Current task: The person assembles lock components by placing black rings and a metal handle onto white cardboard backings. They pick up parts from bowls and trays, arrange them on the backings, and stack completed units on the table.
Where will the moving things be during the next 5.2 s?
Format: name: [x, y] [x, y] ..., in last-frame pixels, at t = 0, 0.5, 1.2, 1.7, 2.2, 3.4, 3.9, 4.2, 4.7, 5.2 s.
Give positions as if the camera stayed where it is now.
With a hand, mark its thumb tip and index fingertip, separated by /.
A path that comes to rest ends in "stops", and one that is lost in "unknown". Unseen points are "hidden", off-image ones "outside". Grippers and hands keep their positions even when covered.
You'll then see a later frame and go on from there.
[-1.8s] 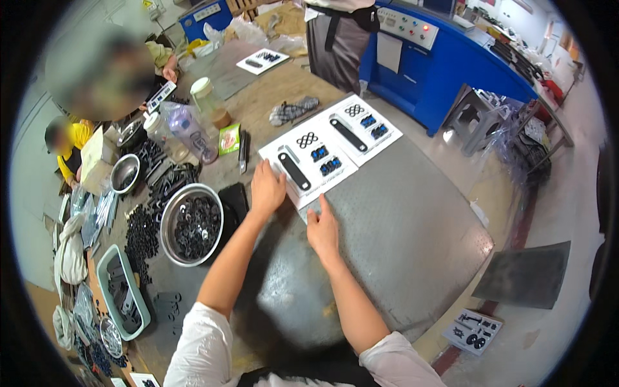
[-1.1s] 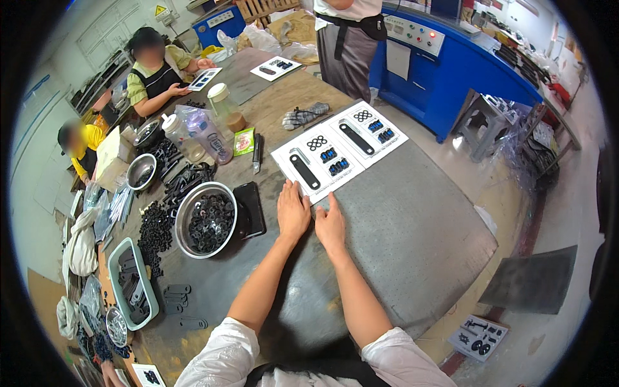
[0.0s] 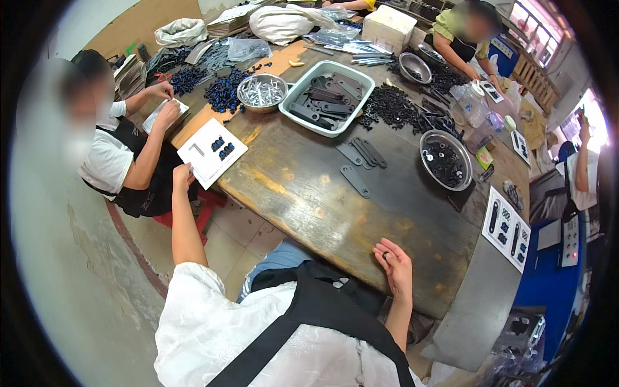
white cardboard backing with parts: [212, 153] [236, 169] [324, 230] [369, 252] stops
pair of black rings: [385, 255] hidden hidden hidden hidden [364, 236] stops
left hand: [190, 164]/[192, 165] [220, 191]/[208, 184] [289, 267]/[289, 251] [317, 284]/[327, 280] [307, 262]/[315, 257] [315, 240]/[322, 235] [306, 244]/[313, 239] [311, 242]/[318, 237] [310, 243]/[317, 238] [315, 242]/[322, 236]
right hand: [387, 251]/[383, 239] [274, 239]/[269, 238] [340, 277]/[332, 279] [396, 304]/[390, 302] [361, 234]/[361, 217] [437, 175]/[443, 169] [443, 169]/[446, 166] [367, 226]/[369, 220] [392, 203]/[387, 202] [441, 171]/[437, 174]

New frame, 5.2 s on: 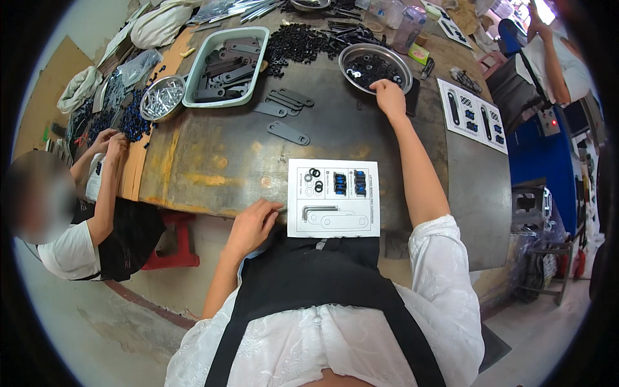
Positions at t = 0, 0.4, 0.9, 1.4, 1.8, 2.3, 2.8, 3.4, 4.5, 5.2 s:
steel bowl of black rings: [375, 70] [375, 75] [373, 101] stops
small handful of black rings: hidden hidden [375, 173] [345, 190] hidden hidden hidden hidden hidden hidden
left hand: [276, 215]/[280, 206] [275, 214]/[278, 207] [301, 203]/[305, 194] [341, 201]/[335, 188] [308, 195]/[302, 186] [308, 195]/[315, 188] [303, 189]/[308, 183] [303, 182]/[309, 175] [296, 186]/[301, 175] [267, 146]/[257, 140]
right hand: [375, 83]/[372, 88] [375, 103]/[377, 101] [385, 147]/[363, 141] [354, 168]/[335, 154] [352, 170]/[341, 175] [324, 203]/[321, 194] [325, 196]/[322, 187] [324, 181]/[321, 176] [325, 187]/[320, 180] [299, 145]/[309, 136]

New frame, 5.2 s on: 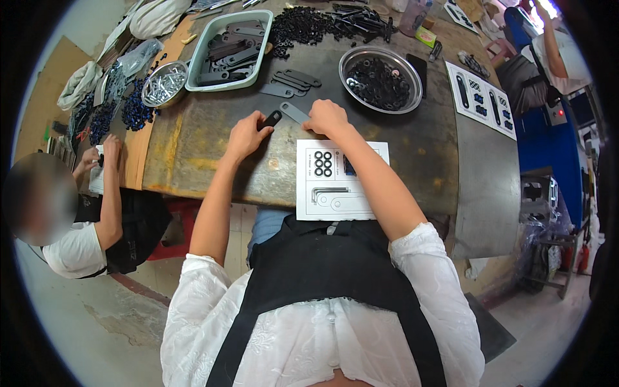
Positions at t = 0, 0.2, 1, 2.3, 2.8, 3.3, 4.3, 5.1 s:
white cardboard backing with parts: [342, 180] [342, 180] [342, 180] [342, 180] [342, 180] [342, 180] [356, 179] [460, 191]
flat black metal handle: [298, 115] [299, 118] hidden [343, 202] [342, 200] [339, 200] [504, 163] [504, 163]
flat black metal handle: [269, 122] [263, 126] [380, 204] [339, 203] [339, 201] [339, 201] [496, 166] [496, 166]
left hand: [272, 128]/[261, 123] [265, 133]/[257, 132] [380, 198]/[382, 194] [290, 191]/[286, 182] [297, 188]/[295, 186] [307, 192]/[310, 187] [298, 182]/[302, 176] [427, 164]/[428, 159]
right hand: [304, 127]/[314, 118] [299, 133]/[310, 129] [341, 225]/[328, 226] [349, 209]/[354, 194] [347, 207]/[352, 192] [353, 204]/[355, 190] [403, 214]/[400, 200] [465, 243]/[465, 233]

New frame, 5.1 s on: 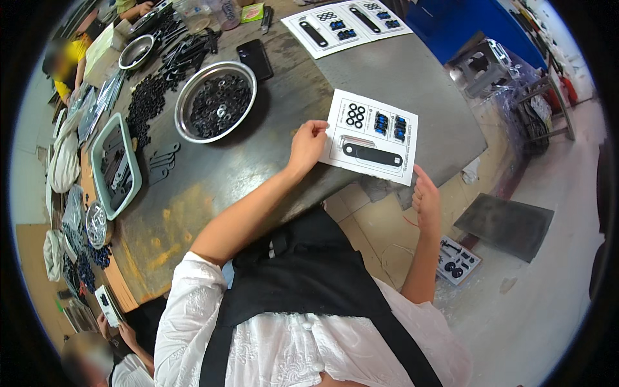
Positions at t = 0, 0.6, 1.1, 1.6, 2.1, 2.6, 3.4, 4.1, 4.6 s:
white cardboard backing with parts: [372, 135] [398, 116] [399, 109] [413, 76] [414, 63] stops
white cardboard backing with parts: [108, 306] [108, 306] [108, 306] [108, 306] [108, 306] [108, 306] [138, 274] [147, 277] [180, 258]
left hand: [322, 133]/[322, 125] [367, 83]/[365, 77] [374, 142]/[370, 111] unknown
right hand: [419, 179]/[414, 167] [423, 173]/[422, 161] [422, 170]/[424, 148] [432, 130]/[434, 107] [429, 123]/[435, 99] [432, 123]/[436, 98] [416, 109]/[415, 89] [201, 293]/[193, 291] [224, 262]/[228, 265]

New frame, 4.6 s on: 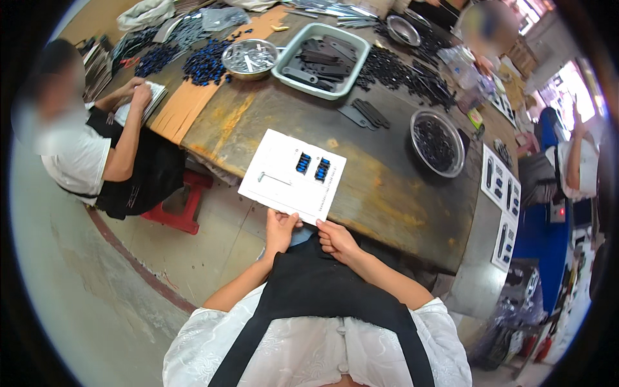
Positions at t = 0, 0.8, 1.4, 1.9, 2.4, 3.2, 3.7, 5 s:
white cardboard backing with parts: [293, 175] [383, 211] stops
flat black metal handle: hidden [370, 111] [370, 111] [370, 111] [366, 105] [393, 241] [386, 234] [383, 228]
small handful of black rings: hidden [429, 275] [401, 227] [374, 185] stops
left hand: [296, 213]/[288, 207] [379, 261]/[382, 260] [385, 214]/[385, 207] [366, 179]/[365, 174] [340, 164]/[341, 163] [379, 237]/[375, 230] [370, 278]/[374, 271] [354, 222]/[358, 218]
right hand: [318, 220]/[318, 225] [443, 260]/[423, 246] [402, 197]/[383, 183] [371, 121]/[375, 108] [372, 110]/[369, 110] [400, 243]/[404, 231] [396, 238]/[398, 229] [383, 239]/[390, 226]

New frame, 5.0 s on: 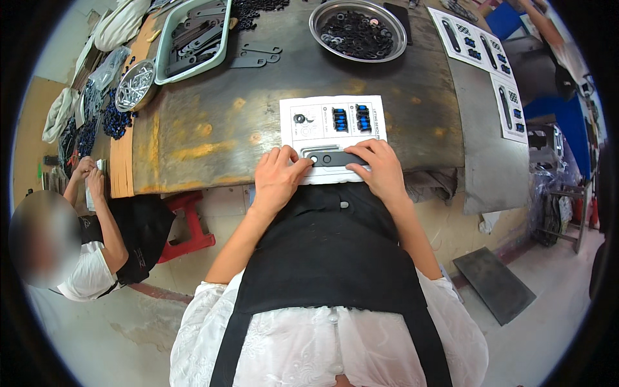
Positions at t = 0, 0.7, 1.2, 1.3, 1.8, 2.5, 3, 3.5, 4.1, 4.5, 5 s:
few black rings: hidden hidden [340, 53] [336, 64] [313, 127] stops
left hand: [307, 168]/[308, 162] [296, 132]/[298, 127] [292, 105]/[291, 103] [268, 91]/[266, 89] [284, 134]/[286, 129] [296, 139]/[299, 131] [299, 144]/[305, 134] [289, 126]/[294, 116] [295, 135]/[300, 127] [290, 125]/[294, 116] [298, 125]/[303, 114]
right hand: [351, 169]/[350, 151] [356, 55]/[355, 45] [340, 59]/[338, 55] [318, 95]/[317, 91] [322, 124]/[316, 117] [339, 141]/[325, 134] [333, 138]/[320, 130] [324, 124]/[315, 118] [329, 128]/[317, 120] [319, 120]/[307, 112] [327, 119]/[316, 112]

